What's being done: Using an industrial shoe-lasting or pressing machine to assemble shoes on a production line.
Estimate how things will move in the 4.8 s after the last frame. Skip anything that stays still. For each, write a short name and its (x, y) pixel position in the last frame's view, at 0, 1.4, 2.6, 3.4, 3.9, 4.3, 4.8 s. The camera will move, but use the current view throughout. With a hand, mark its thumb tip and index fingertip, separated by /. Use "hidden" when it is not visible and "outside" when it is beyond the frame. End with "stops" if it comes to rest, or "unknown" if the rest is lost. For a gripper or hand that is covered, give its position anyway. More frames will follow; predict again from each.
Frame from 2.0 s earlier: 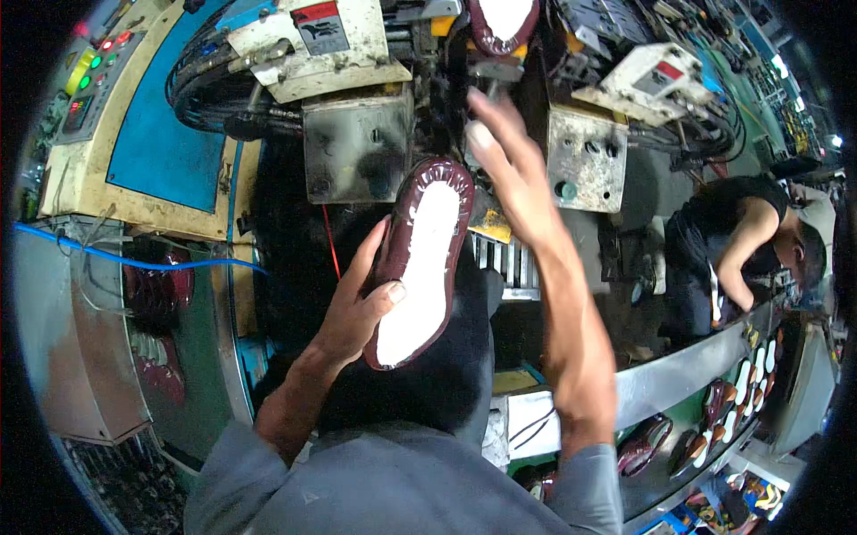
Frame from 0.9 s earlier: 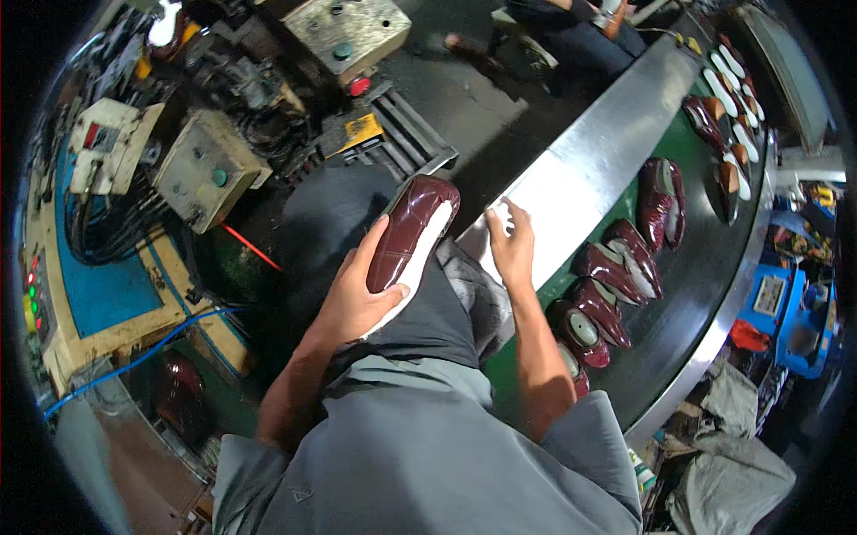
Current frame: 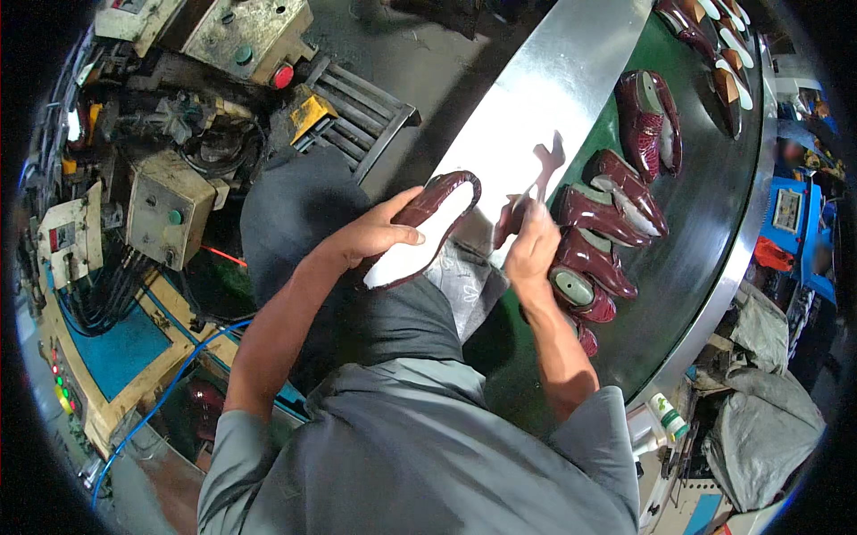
burgundy shoe on last: (422, 229) (358, 216) (291, 450) hidden hidden (264, 467) (264, 467)
burgundy shoe on last: (585, 340) hidden hidden (552, 321) (535, 340) (430, 272) (280, 260)
metal lasting pliers: (541, 185) (483, 224) stops
left hand: (423, 239)/(425, 195) (357, 279)/(318, 207) (311, 447)/(285, 448) (221, 357)/(215, 349) (361, 252)/(373, 226) (366, 229)/(365, 175) (233, 294)/(201, 268)
right hand: (529, 206)/(506, 205) (443, 153)/(418, 140) (345, 149)/(351, 144) (552, 376)/(573, 347) (518, 352)/(541, 340) (470, 250)/(425, 228) (311, 310)/(303, 223)

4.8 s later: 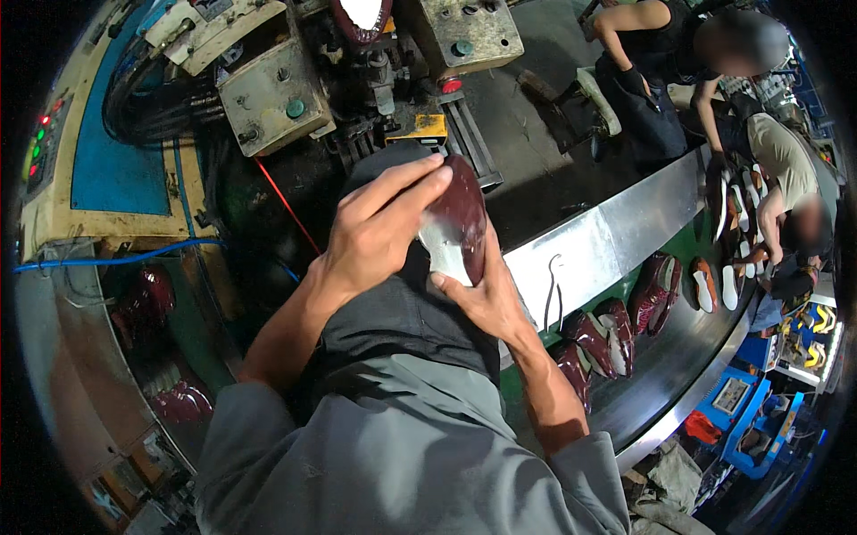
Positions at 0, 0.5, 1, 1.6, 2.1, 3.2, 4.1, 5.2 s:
burgundy shoe on last: (362, 16) (362, 16) (362, 16) (362, 16) (362, 16) (289, 131) (333, 107) (316, 194)
burgundy shoe on last: (454, 222) (437, 264) (452, 247) (448, 236) (441, 225) outside outside outside
left hand: (424, 217)/(441, 174) (445, 298)/(455, 227) (410, 195)/(435, 164) (424, 182)/(419, 166) (419, 162)/(428, 177) (259, 149)/(296, 129) (309, 122)/(316, 120) (331, 226)/(289, 179)
right hand: (435, 278)/(474, 209) (424, 279)/(459, 218) (458, 256)/(470, 202) (446, 310)/(435, 264) (463, 294)/(440, 256) (352, 25)/outside outside (313, 115)/(312, 109)

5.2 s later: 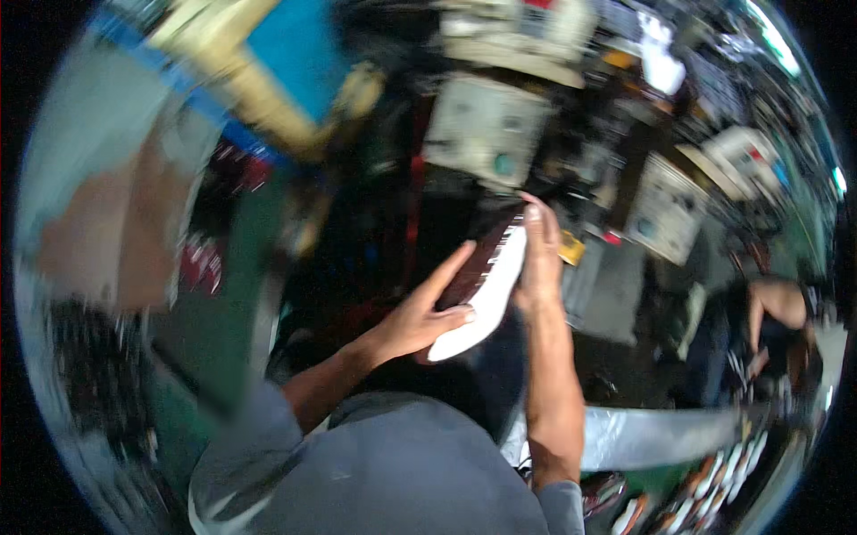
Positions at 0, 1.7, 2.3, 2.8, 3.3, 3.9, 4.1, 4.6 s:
burgundy shoe on last: (490, 515) (490, 515) (504, 531) outside (564, 496) (509, 409) (505, 408) (542, 374)
left hand: (470, 319)/(468, 247) (400, 256)/(409, 243) (529, 375)/(548, 372) (516, 384)/(534, 380) (583, 456)/(625, 440) (529, 343)/(553, 336) (523, 338)/(551, 334) (521, 360)/(559, 360)
right hand: (528, 213)/(524, 195) outside (419, 482)/(446, 500) (476, 492)/(488, 507) (561, 478)/(557, 442) (483, 400)/(519, 376) (479, 401)/(515, 374) (499, 395)/(575, 373)

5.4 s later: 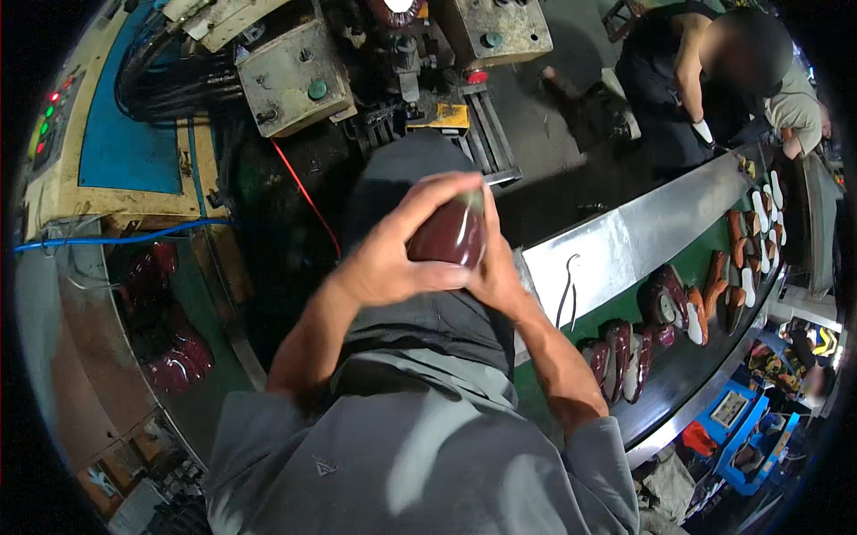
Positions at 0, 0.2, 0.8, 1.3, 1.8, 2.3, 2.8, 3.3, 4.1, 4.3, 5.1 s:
burgundy shoe on last: (396, 11) (396, 11) (396, 11) (396, 11) (377, 1) (293, 139) (340, 130) (360, 64) (392, 100) (366, 158) (213, 433)
burgundy shoe on last: (451, 234) (451, 215) (452, 199) (451, 191) outside outside outside outside outside stops
left hand: (464, 282)/(471, 183) (425, 159)/(420, 119) (419, 151)/(418, 141) (415, 150)/(416, 149) outside (257, 143)/(296, 121) (314, 138)/(337, 128) (340, 85)/(351, 97) (406, 183)/(364, 123) (402, 225)/(348, 153) (252, 432)/(234, 417)
right hand: (445, 257)/(483, 186) (456, 239)/(454, 187) (458, 272)/(440, 228) (465, 257)/(447, 218) (457, 40)/outside (376, 11)/outside outside outside (429, 60)/(411, 56) (382, 121)/(390, 96) (385, 177)/(381, 178)

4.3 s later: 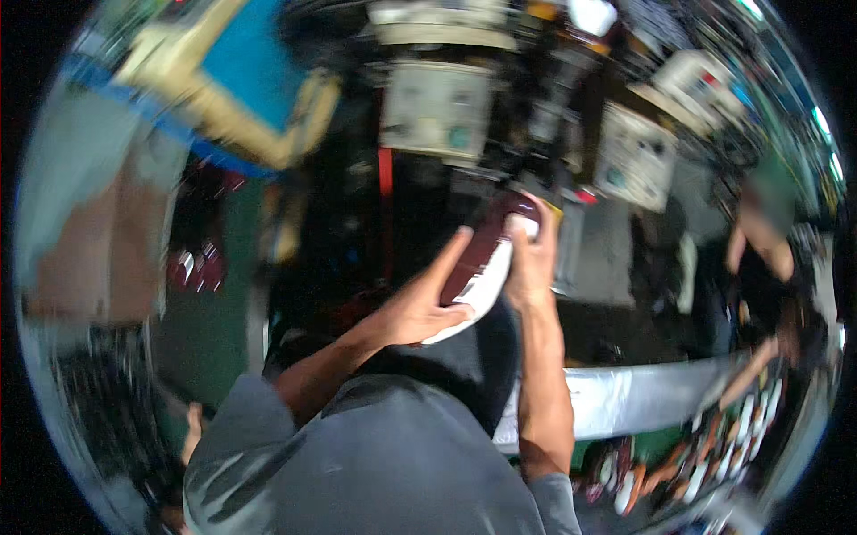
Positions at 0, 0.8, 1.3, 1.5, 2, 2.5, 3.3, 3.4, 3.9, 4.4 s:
burgundy shoe on last: (485, 265) (198, 335) (208, 318) stops
burgundy shoe on last: hidden hidden (490, 486) (490, 486) (490, 481) (542, 373) (510, 367) (518, 360) (521, 317) (518, 303)
left hand: (471, 315)/(465, 232) (217, 358)/(211, 337) (256, 265)/(260, 253) (398, 250)/(409, 233) (545, 401)/(566, 398) (564, 315)/(588, 305) (491, 403)/(550, 356) (499, 402)/(559, 344) (529, 261)/(533, 251) (531, 259)/(532, 259)
right hand: (505, 221)/(521, 198) (475, 257)/(470, 252) (627, 415)/(628, 408) (550, 516)/(547, 524) (485, 480)/(496, 482) (513, 384)/(546, 366) (488, 351)/(554, 332) (497, 349)/(561, 327) (485, 367)/(501, 332) (491, 362)/(497, 329)

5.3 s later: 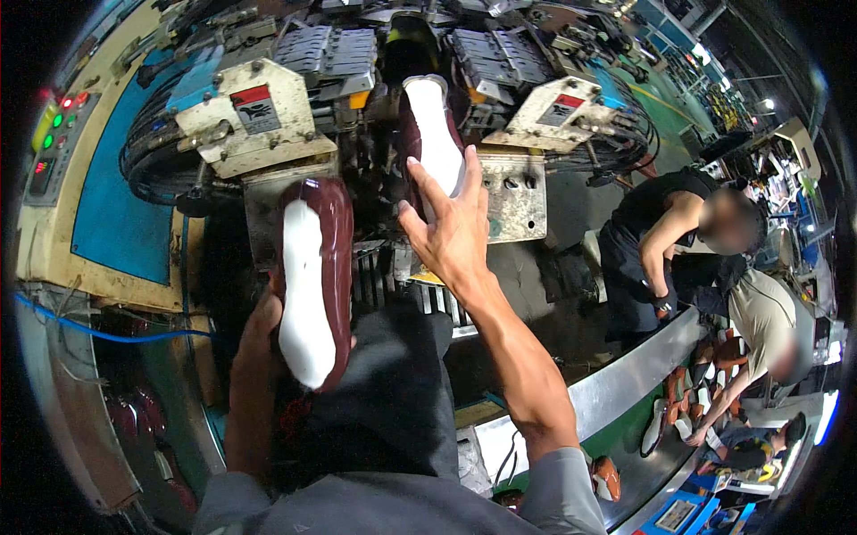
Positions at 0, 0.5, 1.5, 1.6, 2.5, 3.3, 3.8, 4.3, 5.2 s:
burgundy shoe on last: (315, 284) (291, 371) (360, 307) (364, 302) (358, 387) (173, 474) (151, 477) hidden hidden
burgundy shoe on last: (433, 144) (419, 141) (402, 90) (403, 90) (398, 90) (398, 90) (398, 90) hidden hidden
left hand: (266, 293)/(308, 256) (256, 385)/(303, 363) (346, 327)/(337, 279) (351, 330)/(329, 275) (345, 400)/(342, 348) (204, 485)/(175, 465) (175, 486)/(159, 471) (251, 430)/(249, 413) (505, 489)/(528, 462)
right hand: (407, 211)/(414, 165) (396, 204)/(407, 156) (382, 117)/(394, 76) (384, 120)/(397, 79) (382, 335)/(371, 299) (413, 343)/(405, 334) (460, 331)/(449, 322) (584, 420)/(583, 410) (490, 515)/(490, 508)

